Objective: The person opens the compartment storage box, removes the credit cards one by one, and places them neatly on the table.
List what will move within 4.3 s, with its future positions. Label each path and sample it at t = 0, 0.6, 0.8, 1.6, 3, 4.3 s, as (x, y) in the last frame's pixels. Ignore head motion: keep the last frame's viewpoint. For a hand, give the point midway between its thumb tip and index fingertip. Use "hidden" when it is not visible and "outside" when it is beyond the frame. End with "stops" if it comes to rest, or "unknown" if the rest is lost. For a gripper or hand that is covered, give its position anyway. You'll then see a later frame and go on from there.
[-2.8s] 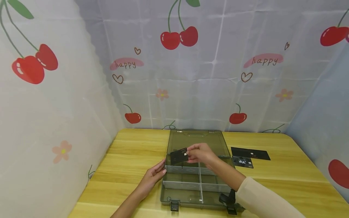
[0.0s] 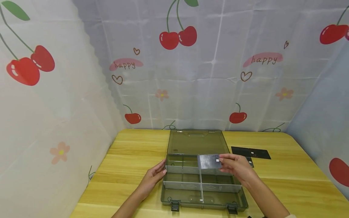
black credit card: (210, 162) (218, 160) (220, 159) (232, 154) (248, 152) (260, 154)
right hand: (220, 157) (228, 156) (231, 156) (244, 152) (259, 151) (271, 154)

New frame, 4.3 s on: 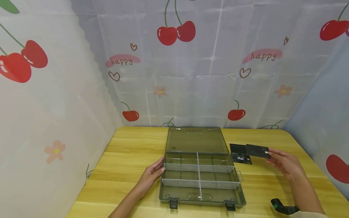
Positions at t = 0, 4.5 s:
black credit card: (258, 151) (262, 161)

